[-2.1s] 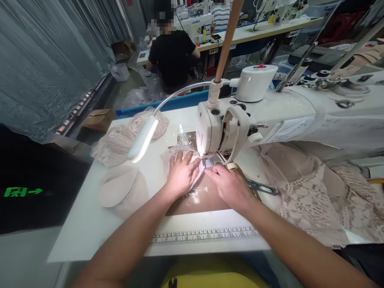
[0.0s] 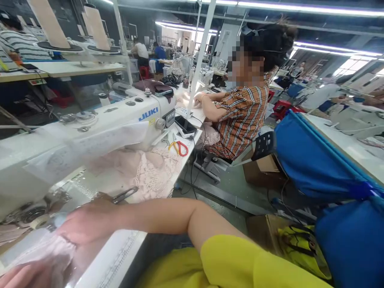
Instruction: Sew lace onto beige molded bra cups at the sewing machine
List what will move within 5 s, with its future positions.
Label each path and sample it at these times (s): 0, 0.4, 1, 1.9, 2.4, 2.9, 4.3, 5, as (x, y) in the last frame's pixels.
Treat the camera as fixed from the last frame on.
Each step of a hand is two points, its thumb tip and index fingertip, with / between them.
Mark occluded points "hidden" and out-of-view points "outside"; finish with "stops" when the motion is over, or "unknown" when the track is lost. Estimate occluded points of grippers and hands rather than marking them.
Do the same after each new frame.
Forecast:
beige bra cup with lace: hidden (19, 284) outside outside outside outside outside outside

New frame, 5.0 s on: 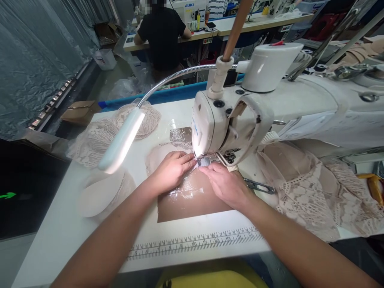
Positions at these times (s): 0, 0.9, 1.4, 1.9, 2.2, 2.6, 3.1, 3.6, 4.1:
beige bra cup with lace: (170, 161) (182, 194) (182, 193) (181, 183) (180, 175) (178, 171) (177, 166) stops
left hand: (188, 170)/(198, 161) (196, 183)/(190, 183) (198, 185)/(200, 173) (191, 179)/(201, 169) (191, 175)/(199, 168) (194, 178)/(200, 171) (193, 173)/(198, 165) (198, 184)/(202, 175) (194, 180)/(201, 171)

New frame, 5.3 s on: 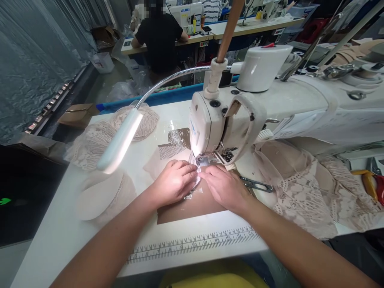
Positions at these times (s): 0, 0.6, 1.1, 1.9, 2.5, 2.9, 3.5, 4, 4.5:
beige bra cup with lace: (173, 166) (172, 166) (171, 165) (158, 155) stops
beige bra cup with lace: (105, 198) (105, 198) (105, 198) (105, 198) (105, 202) (144, 269) (191, 199) (193, 207) (190, 202)
left hand: (197, 182)/(200, 176) (197, 184)/(200, 178) (195, 182)/(200, 178) (180, 162)/(184, 156) (104, 178)/(95, 176) (124, 242)/(131, 225) (174, 166)/(178, 167) (198, 190)/(201, 183) (195, 186)/(197, 168)
right hand: (209, 179)/(199, 176) (211, 176)/(199, 173) (210, 179)/(201, 178) (209, 176)/(198, 172) (208, 178)/(199, 173) (207, 178)/(198, 173) (207, 186)/(211, 198) (206, 181)/(201, 178) (207, 177)/(199, 171)

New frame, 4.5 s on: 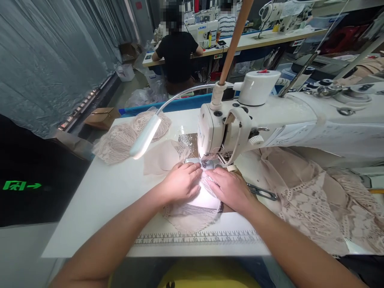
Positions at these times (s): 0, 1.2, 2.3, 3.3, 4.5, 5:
beige bra cup with lace: (194, 200) (183, 189) (184, 186) (184, 176) (184, 172) (186, 173)
left hand: (200, 186)/(203, 169) (198, 180)/(202, 174) (199, 184)/(207, 174) (199, 176)/(206, 170) (196, 181)/(204, 174) (200, 184)/(204, 170)

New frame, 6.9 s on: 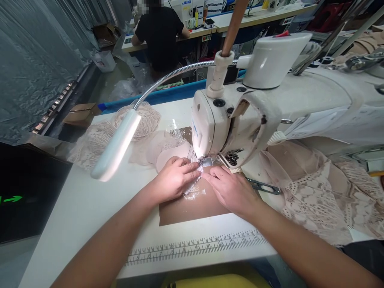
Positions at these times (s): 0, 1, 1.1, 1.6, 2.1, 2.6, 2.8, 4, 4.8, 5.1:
beige bra cup with lace: (178, 165) (176, 161) (176, 162) (179, 174) (179, 176) (181, 172) (180, 170) (177, 172) stops
left hand: (195, 180)/(203, 174) (191, 172)/(197, 161) (192, 175)/(194, 163) (196, 179)/(200, 171) (202, 182)/(203, 171) (186, 192)/(192, 191) (190, 184)/(187, 191) (195, 184)/(197, 178) (198, 188)/(201, 172) (199, 186)/(201, 169)
right hand: (216, 180)/(205, 177) (216, 174)/(204, 169) (217, 175)/(204, 169) (215, 178)/(202, 173) (216, 177)/(204, 175) (215, 177)/(203, 175) (214, 178)/(201, 174) (207, 190)/(211, 199) (208, 186)/(207, 191) (208, 183)/(208, 189)

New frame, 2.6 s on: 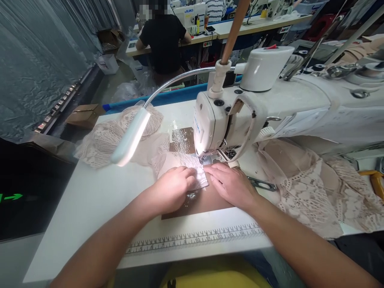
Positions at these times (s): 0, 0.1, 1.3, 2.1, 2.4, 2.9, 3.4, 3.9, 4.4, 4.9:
beige bra cup with lace: (182, 169) (182, 167) (179, 169) (178, 167) (178, 167) (177, 164) (174, 155) (173, 154) (179, 187) (190, 203)
black metal thread snips: (262, 185) (262, 185) (262, 185) (262, 185) (262, 185) (262, 185) (262, 185) (262, 185) (252, 180) (244, 176)
left hand: (187, 187)/(193, 187) (191, 179)/(188, 187) (196, 179)/(198, 175) (199, 184)/(202, 170) (199, 182)/(202, 166) (199, 180)/(203, 168) (190, 170)/(198, 161) (191, 169)/(192, 157) (189, 200)/(197, 201) (185, 195)/(189, 175)
right hand: (215, 174)/(204, 173) (214, 175)/(202, 171) (207, 185)/(211, 195) (208, 182)/(207, 187) (208, 179)/(208, 185) (209, 179)/(205, 180) (207, 175)/(202, 170) (207, 176)/(201, 169) (228, 183)/(220, 177) (256, 183)/(239, 174)

